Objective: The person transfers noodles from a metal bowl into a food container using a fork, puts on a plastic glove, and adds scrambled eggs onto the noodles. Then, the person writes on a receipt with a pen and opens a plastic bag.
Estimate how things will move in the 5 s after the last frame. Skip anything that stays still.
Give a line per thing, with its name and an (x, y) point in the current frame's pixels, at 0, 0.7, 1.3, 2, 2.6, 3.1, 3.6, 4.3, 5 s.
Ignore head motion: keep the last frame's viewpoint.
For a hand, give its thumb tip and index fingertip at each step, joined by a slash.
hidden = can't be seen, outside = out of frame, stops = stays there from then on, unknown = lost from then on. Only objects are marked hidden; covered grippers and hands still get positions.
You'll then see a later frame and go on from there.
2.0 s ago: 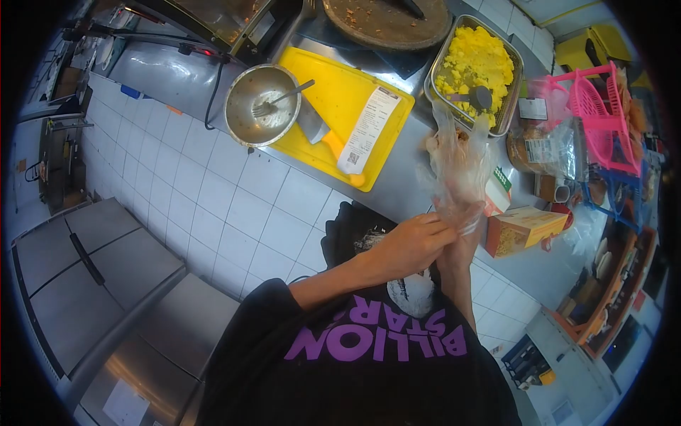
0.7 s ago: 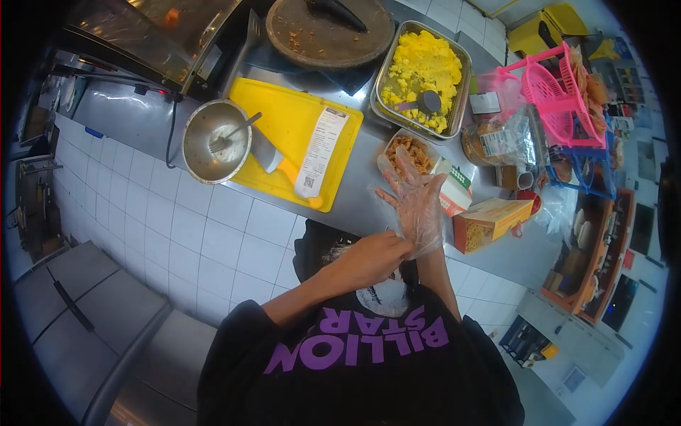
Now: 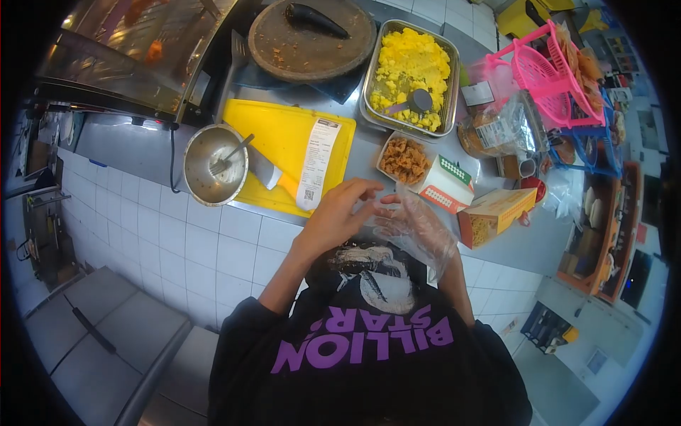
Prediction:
black measuring scoop: (415, 102) (415, 102) (415, 102) (430, 70) (441, 47) hidden hidden hidden (486, 115)
clear plastic glove: (415, 226) (406, 227) (413, 191) (422, 112) (453, 73) (444, 71) (438, 82) (436, 92) (504, 170)
left hand: (379, 211)/(380, 194) (370, 191)/(367, 187) (417, 254)/(414, 244) (374, 129)/(362, 117) (372, 111)/(361, 100) (373, 110)/(364, 98) (373, 109)/(364, 97) (373, 117)/(362, 105) (449, 207)/(446, 191)
right hand: (409, 193)/(385, 206) (405, 208)/(387, 203) (445, 170)/(409, 148) (400, 91)/(422, 78) (440, 56)/(441, 45) (419, 66)/(427, 44) (415, 65)/(422, 53) (419, 61)/(416, 82) (519, 119)/(498, 119)

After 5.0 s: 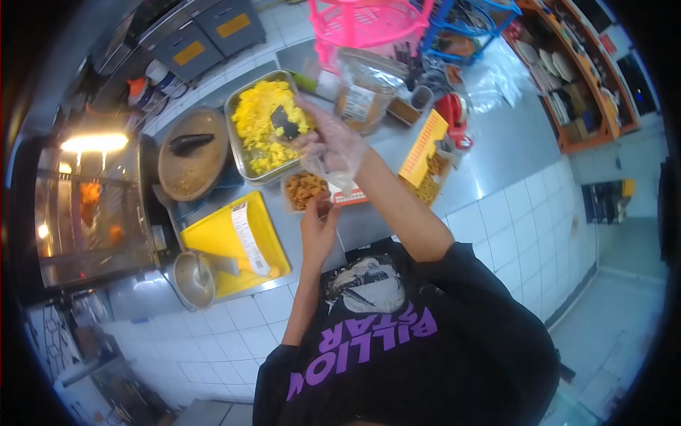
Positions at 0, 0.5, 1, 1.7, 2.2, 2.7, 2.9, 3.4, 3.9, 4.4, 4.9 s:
black measuring scoop: (283, 122) (458, 161) (439, 164) (439, 165) (427, 128) (277, 123) stops
yellow takeaway box of noodles: (430, 162) (431, 163) (428, 160) (424, 160) (415, 173) (399, 169) (399, 169) (399, 169) (399, 169) (399, 169) (419, 169)
white paper receipt: (248, 239) (248, 239) (248, 239) (248, 239) (248, 239) (248, 239) (248, 239) (248, 239) (248, 239) (261, 236) (314, 243)
clear plastic glove: (332, 144) (474, 188) (444, 194) (447, 196) (457, 174) (311, 128) (311, 184) (334, 188) (258, 169) (240, 201) (240, 201)
left hand: (337, 206)/(330, 194) (411, 179)/(401, 155) (392, 175)/(398, 150) (400, 177)/(400, 149) (414, 195)/(411, 160) (307, 226)/(299, 215) (252, 197)/(258, 194) (283, 173)/(287, 172) (191, 167)/(192, 165) (234, 236)/(225, 230) (310, 245)/(296, 230)
right hand: (295, 100)/(286, 118) (461, 159)/(456, 153) (436, 183)/(430, 162) (443, 184)/(436, 159) (431, 145)/(437, 103) (275, 134)/(272, 115) (267, 199)/(259, 181) (293, 204)/(281, 182) (310, 215)/(292, 203) (266, 232)/(262, 223) (382, 202)/(385, 192)

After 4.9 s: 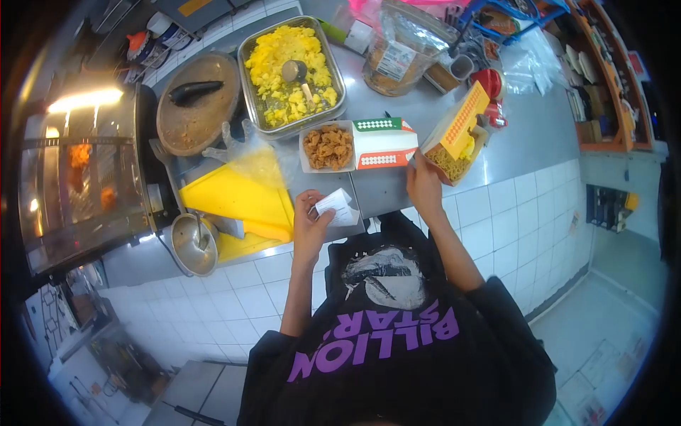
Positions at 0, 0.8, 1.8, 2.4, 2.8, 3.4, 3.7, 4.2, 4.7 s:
white paper receipt: (335, 208) (490, 203) (519, 150) stops
black pen: (388, 116) (516, 210) (534, 132) (551, 143) (545, 152) (536, 163) (535, 163) (537, 166) (534, 170)
left hand: (333, 211)/(316, 192) (483, 215)/(484, 198) (515, 156)/(515, 141) (515, 163)/(514, 143) (515, 160)/(511, 139) (514, 160)/(511, 139) unknown
right hand: (410, 170)/(414, 159) (521, 224)/(518, 228) (539, 147)/(538, 135) (548, 146)/(545, 139) (546, 149)/(532, 147) (520, 158)/(526, 160) (519, 157)/(524, 159) (523, 160)/(527, 162) (519, 163)/(524, 166)

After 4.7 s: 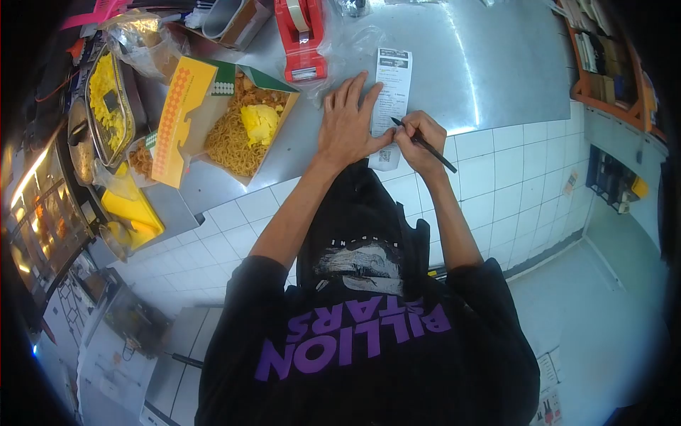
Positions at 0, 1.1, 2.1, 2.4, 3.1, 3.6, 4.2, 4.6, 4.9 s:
black pen: (424, 145) (425, 145) (432, 141) (427, 150) (456, 113) (404, 60) stops
right hand: (400, 128)/(411, 133) (400, 132)/(410, 136) (407, 130)/(416, 134) (404, 137)/(414, 142) (431, 110)/(438, 117) (492, 17)/(491, 5) outside unknown

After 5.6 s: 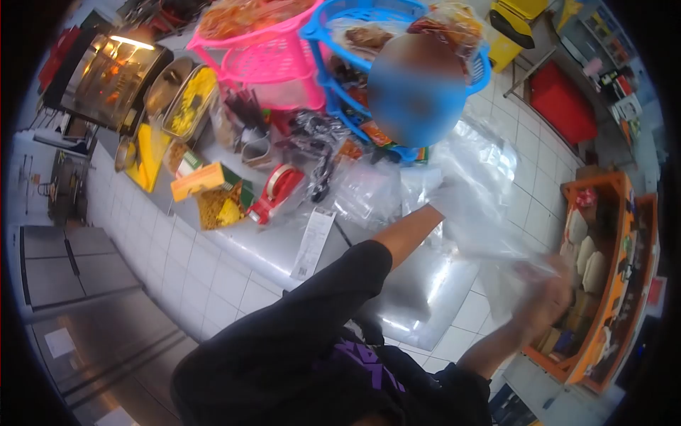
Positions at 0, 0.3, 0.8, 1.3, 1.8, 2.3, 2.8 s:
large clear plastic bag: (498, 243) (438, 283) (238, 273) (209, 286) (211, 274) (194, 292) (189, 282)
small clear plastic bag: hidden hidden hidden hidden hidden (280, 94) (315, 124)
left hand: (476, 200)/(469, 184) (414, 227)/(452, 254) (171, 257)/(191, 228) (200, 295)/(189, 279) (164, 298)/(162, 293) (166, 312)/(169, 290) (167, 309)/(162, 267)
right hand: (553, 278)/(538, 266) (547, 308)/(554, 295) (333, 257)/(331, 253) (214, 309)/(229, 304) (284, 228)/(290, 220) (272, 105)/(274, 94) (330, 132)/(349, 107)

